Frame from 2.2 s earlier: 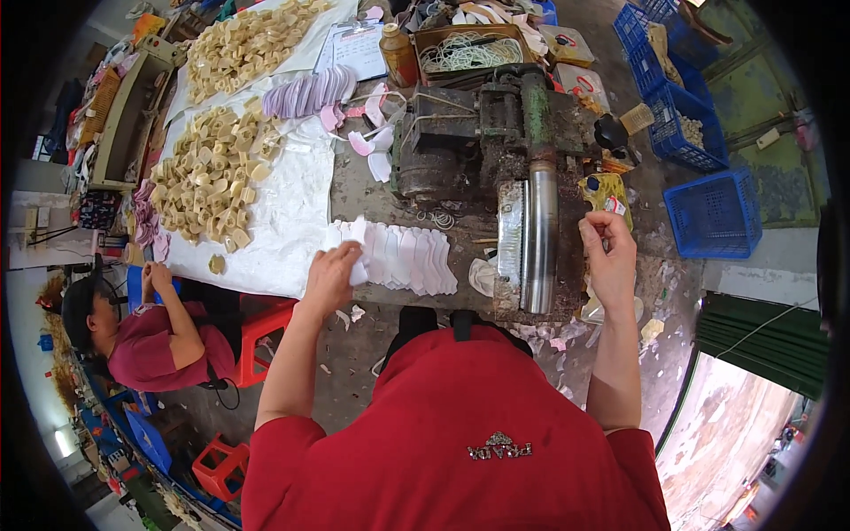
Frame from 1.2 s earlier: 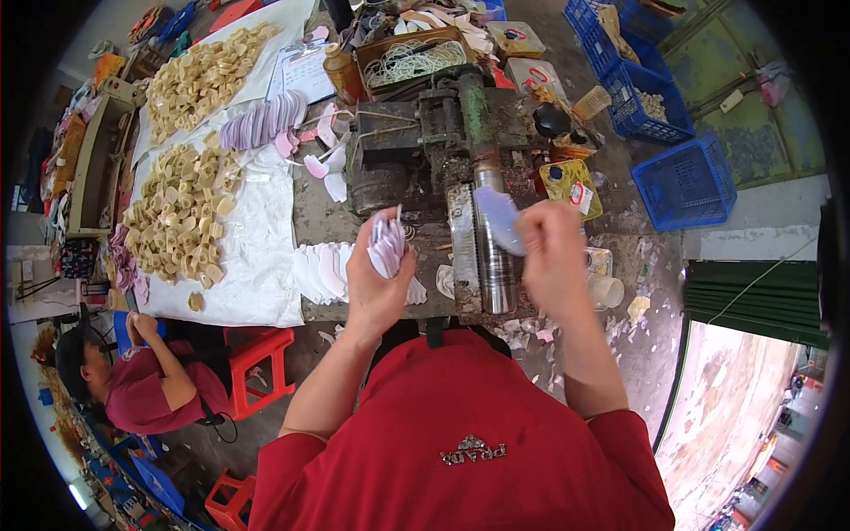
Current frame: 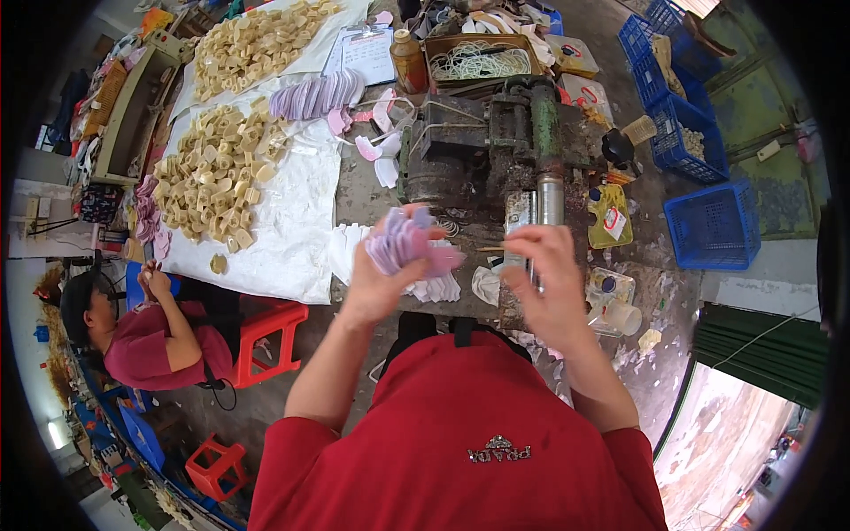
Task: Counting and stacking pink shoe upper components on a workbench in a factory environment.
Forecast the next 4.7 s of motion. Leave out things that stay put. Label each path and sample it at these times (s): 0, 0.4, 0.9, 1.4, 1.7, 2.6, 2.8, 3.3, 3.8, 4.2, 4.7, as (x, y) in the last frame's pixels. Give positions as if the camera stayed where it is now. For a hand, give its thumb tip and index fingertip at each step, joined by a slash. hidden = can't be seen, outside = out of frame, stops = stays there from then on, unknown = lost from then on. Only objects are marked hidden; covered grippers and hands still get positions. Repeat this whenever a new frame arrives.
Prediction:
bunch of pink and lilac shoe upper pieces: (401, 244) (468, 247) (510, 286) (342, 256) (346, 242) (477, 271) (512, 284) (343, 266) (421, 249) (445, 243) (511, 285)
pink shoe upper piece: (445, 259) (499, 249) (564, 269) (351, 238) hidden hidden hidden hidden hidden hidden hidden
pink shoe upper piece: hidden hidden hidden hidden hidden (588, 250) (563, 270) (348, 241) hidden hidden hidden
pink shoe upper piece: hidden hidden hidden hidden hidden hidden hidden hidden (463, 272) (526, 231) (565, 267)
left hand: (430, 263)/(418, 210) (499, 262)/(483, 219) (502, 307)/(523, 259) (339, 266)/(347, 241) (355, 266)/(355, 230) (481, 280)/(489, 237) (504, 302)/(522, 258) (339, 275)/(345, 250) (447, 270)/(440, 207) (480, 259)/(465, 216) (506, 302)/(521, 257)
right hand: (503, 269)/(509, 250) (517, 260)/(523, 258) (570, 262)/(573, 262) (589, 243)/(593, 238) (557, 250)/(562, 240) (600, 249)/(600, 250) (574, 252)/(575, 251) (589, 239)/(593, 235) (476, 273)/(483, 258) (531, 258)/(537, 250) (581, 247)/(581, 237)

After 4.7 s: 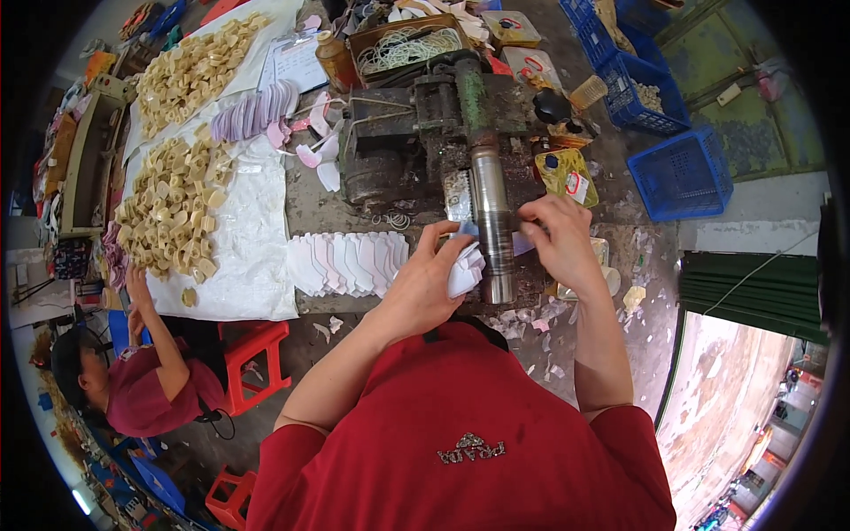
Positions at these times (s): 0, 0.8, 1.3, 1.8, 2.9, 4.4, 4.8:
bunch of pink and lilac shoe upper pieces: (465, 269) (369, 251) (407, 252) (409, 247) (415, 235) (365, 254) (404, 248)
left hand: (462, 288)/(470, 239) (396, 268)/(386, 223) (443, 267)/(420, 211) (447, 260)/(428, 213) (459, 251)/(431, 201) (382, 277)/(379, 240) (438, 266)/(416, 200)
right hand: (533, 218)/(532, 208) (491, 240)/(494, 230) (449, 262)/(452, 254) (448, 258)/(448, 242) (454, 252)/(463, 236) (511, 230)/(516, 215) (443, 260)/(449, 247)

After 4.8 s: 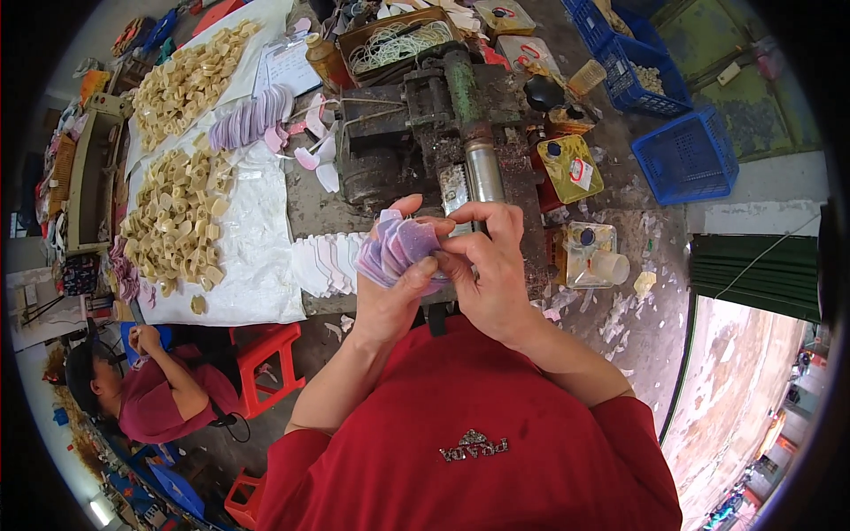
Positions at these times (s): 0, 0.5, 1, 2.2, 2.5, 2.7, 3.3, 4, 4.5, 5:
bunch of pink and lilac shoe upper pieces: (397, 248) (416, 248) (358, 247) (386, 233) (467, 266) (421, 261) (352, 264) (395, 233) (464, 264) (354, 287)
pink shoe upper piece: hidden (539, 209) (400, 228) hidden hidden hidden hidden hidden hidden hidden
pink shoe upper piece: hidden hidden hidden (518, 197) (522, 239) (457, 248) hidden hidden hidden hidden
pink shoe upper piece: hidden hidden hidden hidden hidden hidden hidden (447, 236) (517, 236) (341, 252)
left hand: (431, 264)/(409, 198) (430, 261)/(425, 219) (372, 261)/(370, 229) (418, 245)/(403, 208) (465, 283)/(469, 238) (426, 275)/(426, 237) (364, 283)/(361, 248) (431, 240)/(408, 198) (460, 282)/(464, 237) (341, 297)/(351, 270)
right hand: (439, 257)/(444, 244) (552, 209)/(553, 206) (535, 210)/(540, 202) (538, 208)/(539, 204) (533, 222)/(532, 218) (535, 208)/(537, 199) (513, 222)/(516, 206) (470, 237)/(478, 230) (529, 218)/(530, 214) (534, 203)/(538, 196)

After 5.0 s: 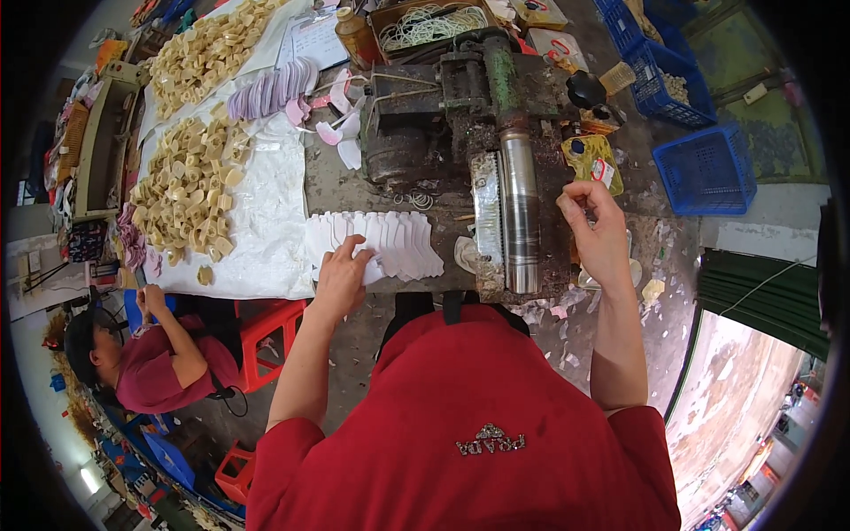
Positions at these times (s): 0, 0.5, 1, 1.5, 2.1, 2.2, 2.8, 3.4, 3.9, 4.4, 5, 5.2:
bunch of pink and lilac shoe upper pieces: (369, 268) (414, 236) (435, 229) (389, 235) (360, 227) (389, 234) (437, 232) (358, 234) (361, 223) (421, 224) (403, 213) (489, 256)
pink shoe upper piece: hidden hidden (566, 205) (433, 224) hidden hidden hidden hidden hidden hidden hidden hidden
pink shoe upper piece: hidden hidden hidden hidden (405, 242) (444, 248) (566, 205) (389, 212) hidden hidden hidden hidden
pink shoe upper piece: hidden hidden hidden hidden hidden hidden hidden hidden (400, 240) (465, 218) (549, 193) (551, 228)
left hand: (354, 278)/(368, 250) (447, 246)/(432, 185) (447, 247)/(446, 199) (393, 245)/(397, 214) (386, 242)/(376, 199) (418, 243)/(407, 190) (442, 248)/(434, 200) (368, 244)/(368, 216) (386, 241)/(380, 202) (453, 237)/(439, 183) (433, 230)/(421, 188) (478, 270)/(492, 224)
right hand: (564, 200)/(567, 194) (458, 246)/(466, 232) (579, 209)/(579, 209) (563, 205)/(568, 197) (480, 239)/(484, 225) (454, 246)/(457, 231) (585, 201)/(586, 198) (561, 203)/(567, 199) (494, 229)/(496, 216) (463, 236)/(464, 222) (570, 201)/(574, 198) (563, 224)/(565, 223)

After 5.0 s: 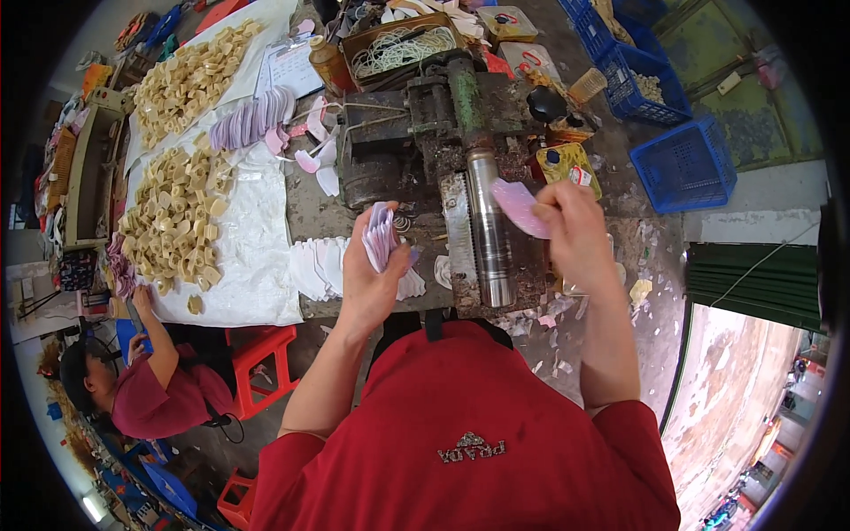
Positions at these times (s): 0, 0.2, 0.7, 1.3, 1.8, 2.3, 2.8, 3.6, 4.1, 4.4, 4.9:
bunch of pink and lilac shoe upper pieces: (380, 236) (466, 273) (327, 263) (379, 262) (398, 243) (400, 257) (320, 269) (422, 253) (360, 257) (316, 288) (388, 258)
pink shoe upper piece: (519, 207) (525, 241) (334, 242) hidden hidden hidden hidden hidden hidden hidden hidden
pink shoe upper piece: hidden hidden hidden hidden (545, 208) (444, 246) hidden hidden hidden hidden hidden
pink shoe upper piece: hidden hidden hidden hidden hidden hidden hidden (544, 218) (397, 239) (310, 260) hidden
left hand: (409, 251)/(396, 211) (457, 286)/(466, 241) (325, 276)/(327, 249) (408, 272)/(414, 226) (413, 259)/(409, 225) (409, 266)/(412, 237) (326, 284)/(327, 258) (428, 261)/(427, 226) (367, 259)/(365, 234) (308, 299)/(315, 277) (413, 258)/(413, 219)
right hand: (541, 213)/(544, 210) (538, 235)/(539, 234) (539, 208)/(543, 203) (427, 264)/(427, 251) (569, 212)/(569, 208) (534, 219)/(539, 209) (522, 217)/(528, 205) (560, 218)/(562, 216) (539, 224)/(544, 215) (536, 219)/(540, 213) (424, 264)/(431, 253)

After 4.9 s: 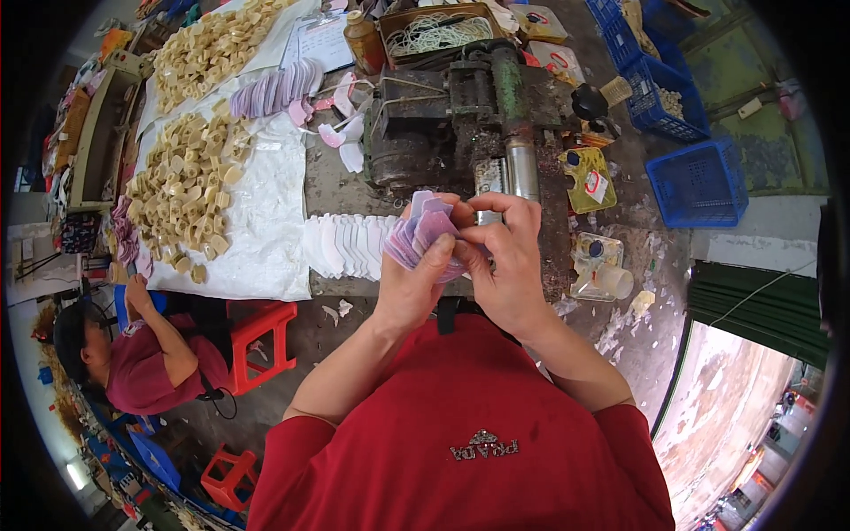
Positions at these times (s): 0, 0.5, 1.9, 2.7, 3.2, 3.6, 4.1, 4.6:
bunch of pink and lilac shoe upper pieces: (421, 235) (468, 249) (429, 229) (416, 244) (308, 244) (419, 233) (466, 249) (364, 235)
pink shoe upper piece: hidden hidden hidden hidden hidden hidden (559, 225) (393, 212)
left hand: (449, 237)/(449, 198) (469, 259)/(474, 219) (454, 235)/(457, 197) (425, 252)/(428, 222) (315, 250)/(313, 232) (428, 234)/(449, 198) (457, 255)/(463, 214) (376, 244)/(379, 216)
right hand: (455, 246)/(464, 234) (573, 216)/(577, 217) (460, 238)/(471, 233) (563, 210)/(567, 206) (560, 206)/(565, 201) (453, 249)/(458, 240) (570, 222)/(569, 220) (559, 212)/(563, 202)

